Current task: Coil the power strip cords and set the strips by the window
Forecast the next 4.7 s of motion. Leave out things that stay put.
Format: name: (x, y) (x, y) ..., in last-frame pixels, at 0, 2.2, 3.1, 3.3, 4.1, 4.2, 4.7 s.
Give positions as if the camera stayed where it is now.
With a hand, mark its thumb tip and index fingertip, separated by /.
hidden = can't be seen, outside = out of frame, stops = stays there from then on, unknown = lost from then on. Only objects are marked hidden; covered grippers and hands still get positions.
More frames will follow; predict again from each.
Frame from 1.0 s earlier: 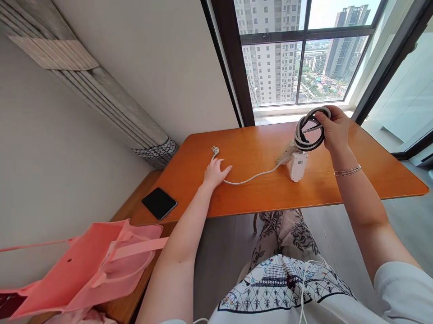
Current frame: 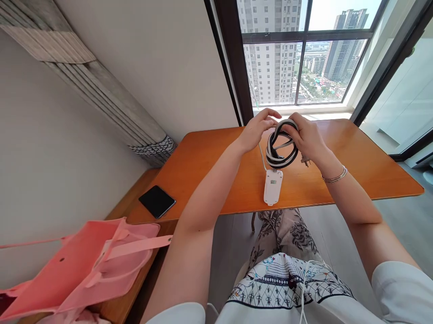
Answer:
white power strip with white cord: (273, 187) (277, 215) (251, 191) (247, 188) (243, 172) (242, 171) (245, 169)
cream power strip with black cord: hidden (299, 182) (241, 181) (236, 186) (234, 185) (232, 185) hidden
left hand: (276, 123)/(280, 121) (240, 106)/(248, 133) (217, 98)/(225, 115) (237, 110)/(237, 122) (248, 169)/(241, 160) (246, 169)/(240, 160) (255, 179)/(241, 158)
right hand: (282, 125)/(284, 128) (276, 154)/(274, 155) (258, 198)/(259, 180) (246, 191)/(255, 180) (243, 175)/(250, 173) (243, 178)/(251, 176) (247, 188)/(251, 175)

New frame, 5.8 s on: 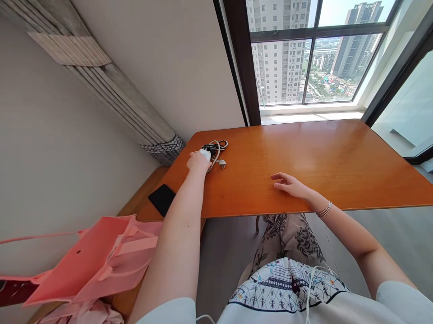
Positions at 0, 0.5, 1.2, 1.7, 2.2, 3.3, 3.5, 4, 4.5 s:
left hand: (212, 164)/(199, 154) (218, 152)/(204, 143) (272, 167)/(276, 164) (270, 167)/(273, 165) (268, 166)/(272, 162) (270, 167)/(272, 165) stops
right hand: (273, 187)/(271, 180) (282, 162)/(280, 158) (283, 165)/(285, 172) (284, 171)/(282, 172) stops

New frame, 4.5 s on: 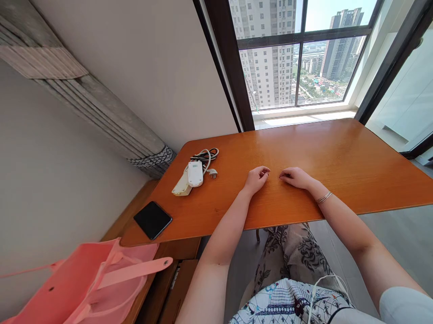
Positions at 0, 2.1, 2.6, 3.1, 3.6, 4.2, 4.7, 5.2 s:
white power strip with white cord: (195, 174) hidden (225, 167) (271, 173) (269, 183) (283, 188) (283, 189) (275, 191)
cream power strip with black cord: (183, 183) hidden (223, 181) (264, 184) (261, 191) (274, 194) (273, 194) (268, 195)
right hand: (281, 178)/(279, 180) (281, 178)/(279, 180) (280, 176)/(278, 175) (287, 158)/(284, 157) (285, 166)/(283, 163) (289, 165)/(293, 165) (293, 163)/(295, 162) (291, 165)/(289, 158)

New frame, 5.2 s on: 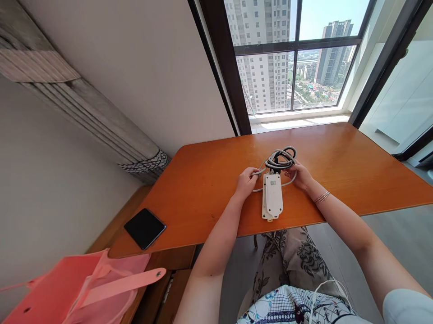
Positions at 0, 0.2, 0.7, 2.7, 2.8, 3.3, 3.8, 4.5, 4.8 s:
cream power strip with black cord: (266, 199) (265, 199) (265, 201) (253, 187) (251, 187) (256, 187) (260, 189) stops
left hand: (255, 175)/(260, 174) (259, 174)/(264, 173) (263, 175)/(263, 178) (217, 164)/(223, 171) (220, 163)/(225, 169) (227, 162)/(233, 168) (242, 160)/(249, 172) (214, 167)/(216, 172) (229, 166)/(220, 163)
right hand: (288, 168)/(286, 161) (294, 154)/(286, 157) (299, 151)/(290, 156) unknown

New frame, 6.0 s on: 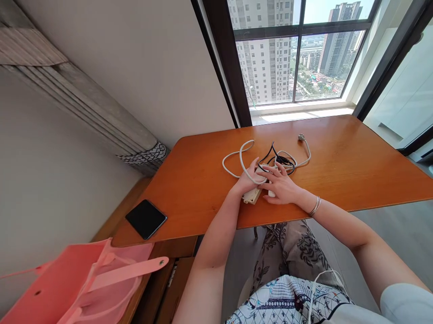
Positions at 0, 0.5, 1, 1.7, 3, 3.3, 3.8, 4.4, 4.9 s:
white power strip with white cord: (273, 187) (283, 155) (282, 156) (288, 162) (285, 171) (285, 167) (285, 166) (265, 201) (265, 201)
cream power strip with black cord: (255, 189) (247, 177) (211, 167) (192, 173) (246, 189) (251, 196) (276, 229) (286, 230) (273, 190)
left hand: (266, 178)/(259, 159) (252, 169)/(247, 154) (203, 164)/(192, 141) (174, 170)/(158, 152) (247, 180)/(241, 161) (255, 188)/(251, 166) (290, 230)/(299, 201) (302, 230)/(309, 202) (272, 177)/(257, 163)
right hand: (263, 197)/(258, 190) (284, 158)/(293, 142) (284, 158)/(284, 150) (317, 135)/(312, 140) (280, 180)/(281, 161) (280, 158)/(276, 163) (280, 165)/(273, 161) (270, 187)/(261, 173) (278, 200)/(271, 174)

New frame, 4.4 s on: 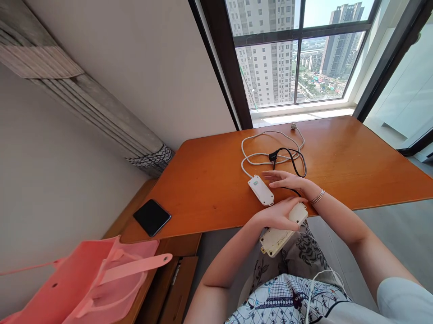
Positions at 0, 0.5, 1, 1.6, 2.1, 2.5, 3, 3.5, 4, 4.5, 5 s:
white power strip with white cord: (261, 190) (261, 190) (261, 190) (261, 190) (261, 190) (261, 190) (262, 188) (269, 170) (268, 176) (262, 170) hidden
cream power strip with black cord: (283, 229) (269, 190) (306, 194) (372, 170) (374, 172) (381, 173) stops
left hand: (299, 229)/(307, 202) (269, 177)/(255, 164) (200, 149)/(206, 148) (169, 141)/(169, 146) (188, 157)/(182, 154) (197, 160)/(190, 154) (214, 173)/(209, 166) (221, 168)/(216, 162) (256, 162)/(256, 162) (243, 162)/(239, 163) unknown
right hand: (269, 187)/(260, 174) (275, 199)/(269, 175) (318, 207)/(304, 186) (378, 175)/(378, 163) (375, 176)/(371, 162) (281, 171)/(281, 168) (249, 184)/(255, 176) (261, 169)/(261, 150) (261, 177)/(259, 162) (297, 178)/(295, 168) (320, 172)/(318, 174)

